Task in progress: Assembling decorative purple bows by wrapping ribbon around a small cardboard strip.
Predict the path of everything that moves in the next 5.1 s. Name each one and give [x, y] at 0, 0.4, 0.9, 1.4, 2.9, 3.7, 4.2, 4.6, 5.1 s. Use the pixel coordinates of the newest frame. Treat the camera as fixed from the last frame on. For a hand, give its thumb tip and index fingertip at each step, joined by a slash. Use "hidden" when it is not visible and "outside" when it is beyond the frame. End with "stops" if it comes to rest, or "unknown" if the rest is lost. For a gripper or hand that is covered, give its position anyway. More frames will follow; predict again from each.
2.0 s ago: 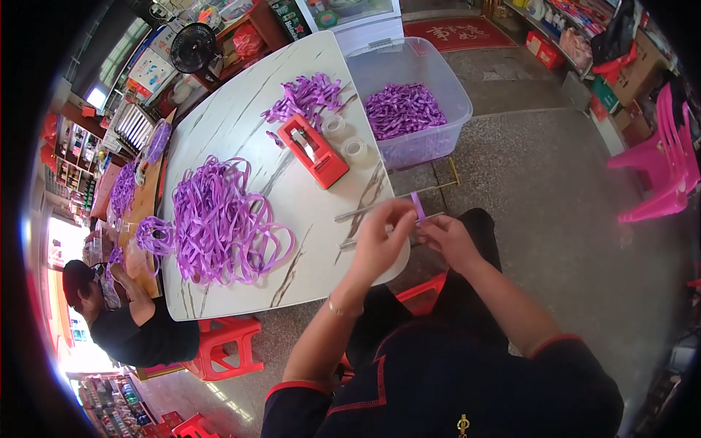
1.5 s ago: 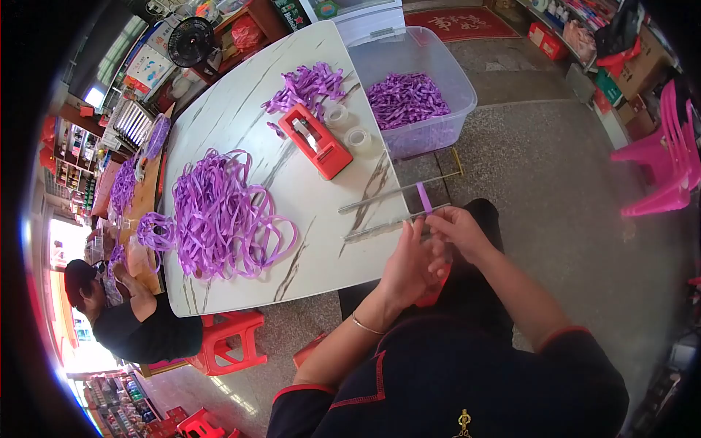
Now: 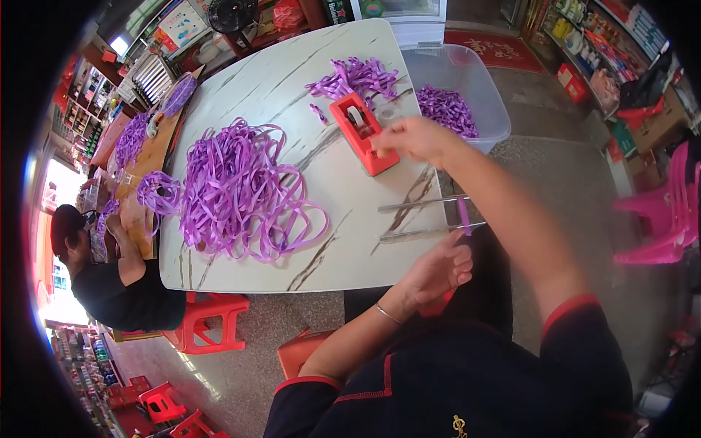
piece of clear tape: [369, 140] [390, 159] [447, 189] [460, 215] hidden hidden hidden hidden hidden
right hand: [374, 144]/[380, 151] [395, 162]/[402, 160] [446, 186]/[456, 190] [464, 215]/[472, 212] [457, 212]/[446, 219] [480, 197]/[467, 213] [472, 212]/[464, 216] [454, 213]/[447, 221] [473, 202]/[464, 215]

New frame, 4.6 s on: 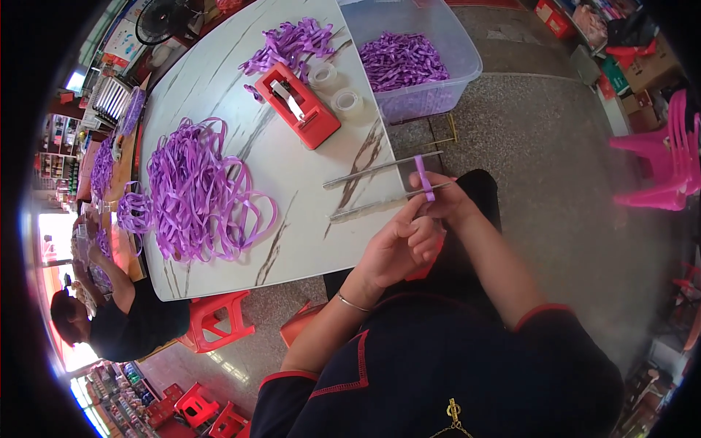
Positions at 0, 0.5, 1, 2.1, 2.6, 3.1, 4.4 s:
purple ribbon: [424, 178] [425, 178] [423, 178] [436, 170] [445, 168] hidden hidden
purple ribbon: hidden hidden hidden hidden hidden [245, 233] [379, 235]
left hand: [415, 225]/[434, 193] [416, 224]/[434, 192] [417, 225]/[432, 192] [428, 229]/[438, 197] [244, 258]/[234, 250] [245, 242]/[237, 241] [342, 203]/[395, 218]
right hand: [418, 172]/[411, 183] [437, 157]/[430, 173] [433, 172]/[442, 175] [442, 152]/[428, 158] [442, 154]/[439, 160] outside [429, 213]/[428, 225]

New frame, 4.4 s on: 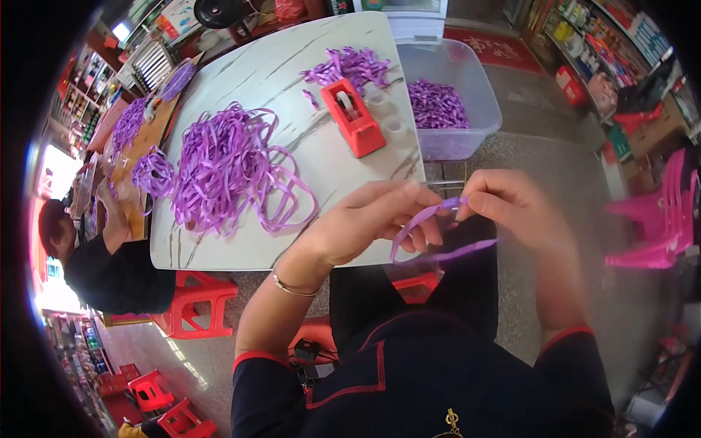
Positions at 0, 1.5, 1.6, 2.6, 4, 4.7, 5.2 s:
purple ribbon: [429, 214] [476, 227] [475, 228] [495, 203] [476, 230] [476, 236] [449, 267]
left hand: [413, 180]/[440, 207] [453, 222]/[453, 208] [454, 215]/[459, 208] [512, 169]/[522, 195] [385, 241]/[374, 253] [408, 254]/[403, 263] [429, 276]/[428, 272]
right hand: [470, 200]/[464, 214] [493, 215]/[494, 202] [496, 216]/[495, 204] [484, 267]/[481, 261] [539, 224]/[548, 205] [522, 245]/[522, 226] [454, 247]/[444, 266]

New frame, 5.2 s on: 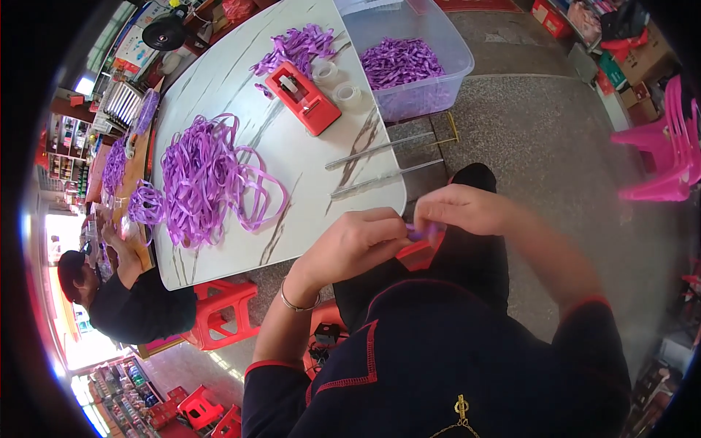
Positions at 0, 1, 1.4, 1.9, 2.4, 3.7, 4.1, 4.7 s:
purple ribbon: [422, 231] [410, 222] [434, 219] [456, 153] [414, 151] [443, 226] [440, 225] [449, 229]
left hand: [401, 245]/[398, 241] [399, 225]/[400, 237] [425, 227]/[423, 232] [393, 135]/[390, 127] [403, 134]/[401, 130] [408, 131]/[398, 129] stops
right hand: [422, 209]/[418, 230] [422, 220]/[422, 228] [445, 220]/[446, 226] [451, 139]/[446, 142] [424, 157]/[421, 156] [463, 315]/[463, 309] [460, 312]/[457, 307] [478, 334]/[471, 319]

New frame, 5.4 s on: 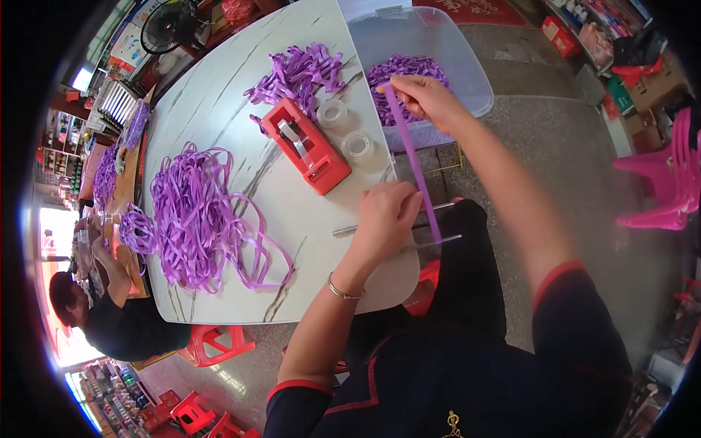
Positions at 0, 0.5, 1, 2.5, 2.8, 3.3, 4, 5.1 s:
purple ribbon: [414, 164] [436, 224] [441, 263] [430, 218] [431, 220] [433, 221] [432, 232] [436, 247]
left hand: [418, 200]/[411, 204] [427, 206]/[423, 201] [430, 215]/[421, 202] [430, 220]/[419, 202] [430, 222]/[418, 203] [419, 270]/[437, 262] [391, 243]/[434, 257] [392, 244]/[446, 251]
right hand: [391, 81]/[378, 92] [427, 191]/[424, 199] [459, 314]/[450, 315] [437, 231]/[433, 234] [436, 238]/[434, 239] [436, 238]/[433, 244] [454, 235]/[458, 258] [333, 183]/[340, 181]

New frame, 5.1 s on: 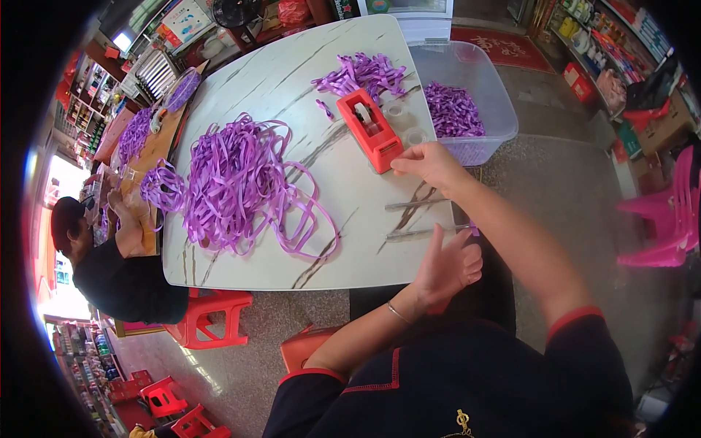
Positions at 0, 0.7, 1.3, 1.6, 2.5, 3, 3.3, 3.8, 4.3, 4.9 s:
piece of clear tape: [392, 166] [460, 195] [465, 213] hidden hidden hidden hidden hidden hidden hidden
right hand: [392, 165]/[395, 166] [462, 188]/[464, 189] [470, 214]/[475, 206] [470, 215]/[482, 201] [453, 207]/[441, 202] [458, 216]/[446, 217] [465, 212]/[461, 214] [485, 195]/[470, 212] [476, 212]/[470, 214] [467, 211]/[459, 216]

